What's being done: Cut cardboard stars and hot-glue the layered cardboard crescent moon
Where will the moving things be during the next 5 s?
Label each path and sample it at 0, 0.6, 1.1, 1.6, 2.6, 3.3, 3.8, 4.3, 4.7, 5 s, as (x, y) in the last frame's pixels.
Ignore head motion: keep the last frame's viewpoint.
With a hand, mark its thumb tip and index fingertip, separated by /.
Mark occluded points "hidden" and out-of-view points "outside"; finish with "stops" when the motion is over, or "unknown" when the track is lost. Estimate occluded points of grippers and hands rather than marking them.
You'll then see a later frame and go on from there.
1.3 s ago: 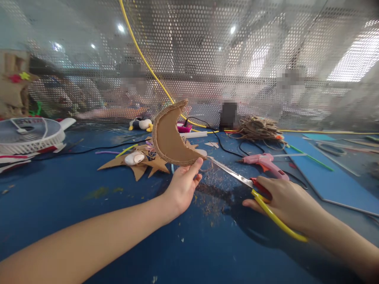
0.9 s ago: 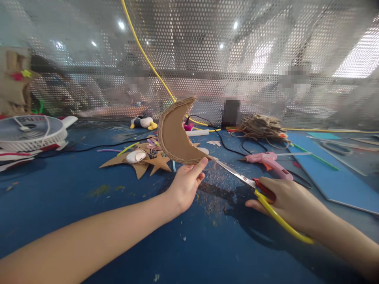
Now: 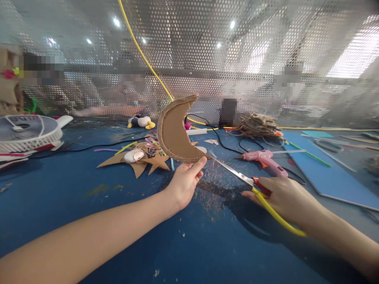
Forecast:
cardboard crescent moon: (174, 133) (175, 134) (180, 135) (197, 134) (224, 167) (213, 191) (215, 194) stops
scissors with red and yellow handles: (255, 186) (255, 164) (230, 143) (217, 142) stops
strand of jute twine: (211, 156) (215, 166) (215, 166) (215, 166) hidden (214, 165) (224, 174) (223, 173) (222, 155) (222, 161)
left hand: (208, 157)/(204, 161) (209, 156)/(204, 160) (208, 158)/(200, 164) (211, 168)/(209, 169) (206, 162)/(206, 171) (200, 165)/(200, 168) (212, 170)/(216, 173) (206, 166)/(211, 164) (205, 175)/(211, 171) (204, 179)/(203, 179)
right hand: (244, 192)/(267, 198) (255, 173)/(266, 173) (228, 144)/(228, 140) (210, 140)/(209, 139) (280, 147)/(250, 155) (241, 179)/(233, 174) (241, 185)/(227, 177) (247, 175)/(233, 171) (248, 173)/(235, 159) (249, 172)/(234, 164)

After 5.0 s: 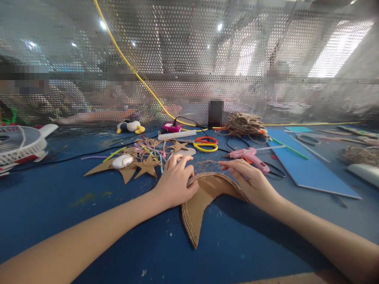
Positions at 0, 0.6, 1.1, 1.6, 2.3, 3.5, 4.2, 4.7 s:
cardboard crescent moon: (202, 193) (202, 200) (208, 208) (194, 226) (192, 226) (175, 206) stops
strand of jute twine: (207, 162) (209, 160) (209, 161) (210, 161) (202, 164) (199, 156) stops
left hand: (192, 180)/(191, 180) (195, 177)/(190, 182) (197, 178)/(196, 175) (198, 178)/(196, 182) (196, 170)/(197, 180) (188, 157)/(194, 159) stops
right hand: (231, 170)/(218, 164) (232, 167)/(224, 167) (231, 174)/(226, 167) (228, 174)/(219, 170) (222, 184)/(216, 174) (203, 172)/(203, 176) (203, 179)/(202, 182) (211, 161)/(209, 163)

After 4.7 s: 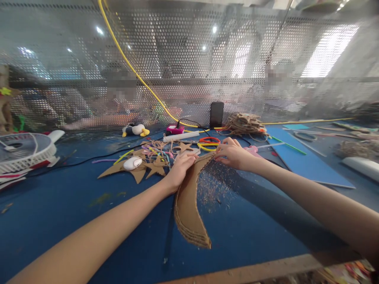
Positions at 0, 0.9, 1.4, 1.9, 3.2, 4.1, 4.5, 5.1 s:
right hand: (216, 159)/(214, 161) (219, 150)/(218, 152) (219, 159)/(218, 161) (218, 162)/(218, 165) (224, 152)/(223, 153) (223, 159)/(222, 160) (219, 155)/(220, 154) (217, 157)/(218, 158)

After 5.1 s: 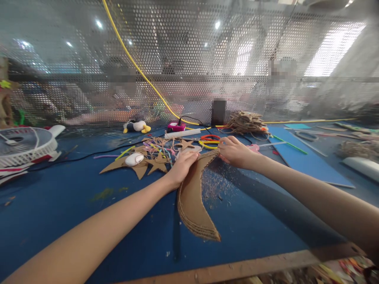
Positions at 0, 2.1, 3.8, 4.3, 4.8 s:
cardboard crescent moon: (191, 198) (194, 193) (195, 187) (195, 189) (194, 192)
strand of jute twine: (207, 153) hidden (201, 153) stops
left hand: (198, 154)/(204, 158) (199, 154)/(203, 160) (200, 157)/(200, 170) (200, 157)/(200, 169) (198, 156)/(201, 165)
right hand: (219, 154)/(220, 156) (326, 199)/(343, 208) (217, 126)/(221, 123) (217, 124)/(220, 122) (230, 135)/(225, 140)

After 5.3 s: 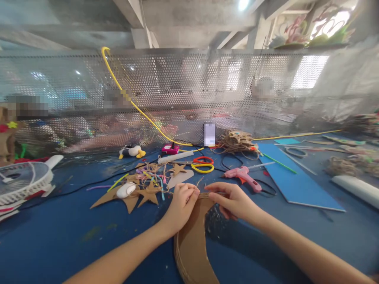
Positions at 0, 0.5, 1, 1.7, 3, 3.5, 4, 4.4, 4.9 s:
cardboard crescent moon: (191, 241) (195, 225) (196, 214) (195, 215) (196, 215) (196, 215) (195, 216) (196, 216) (202, 221)
left hand: (196, 190)/(200, 196) (199, 181)/(202, 191) (200, 184)/(202, 194) (200, 184)/(202, 194) (200, 185)/(202, 194) (200, 185)/(202, 194) (200, 184)/(203, 194) (198, 182)/(201, 192) (197, 183)/(202, 189)
right hand: (209, 194)/(204, 188) (224, 156)/(219, 154) unknown

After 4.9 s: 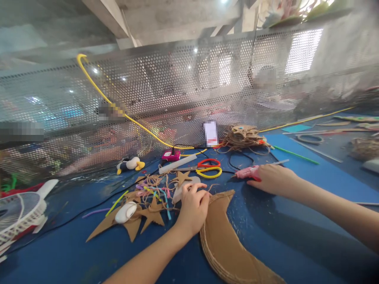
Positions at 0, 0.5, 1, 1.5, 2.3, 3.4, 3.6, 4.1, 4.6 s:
cardboard crescent moon: (220, 239) (224, 248) (224, 248) (224, 248) (225, 249) (225, 248) (216, 238) (214, 237) (212, 237)
pink hot glue gun: (252, 169) (249, 163) (246, 167) (245, 166) (242, 171) stops
left hand: (206, 192)/(213, 198) (202, 189)/(210, 197) (204, 189)/(207, 199) (208, 194)/(210, 200) (212, 203)/(211, 204) (209, 203)/(210, 203) (208, 197)/(210, 193) (206, 200)/(207, 200) (205, 199)/(204, 201)

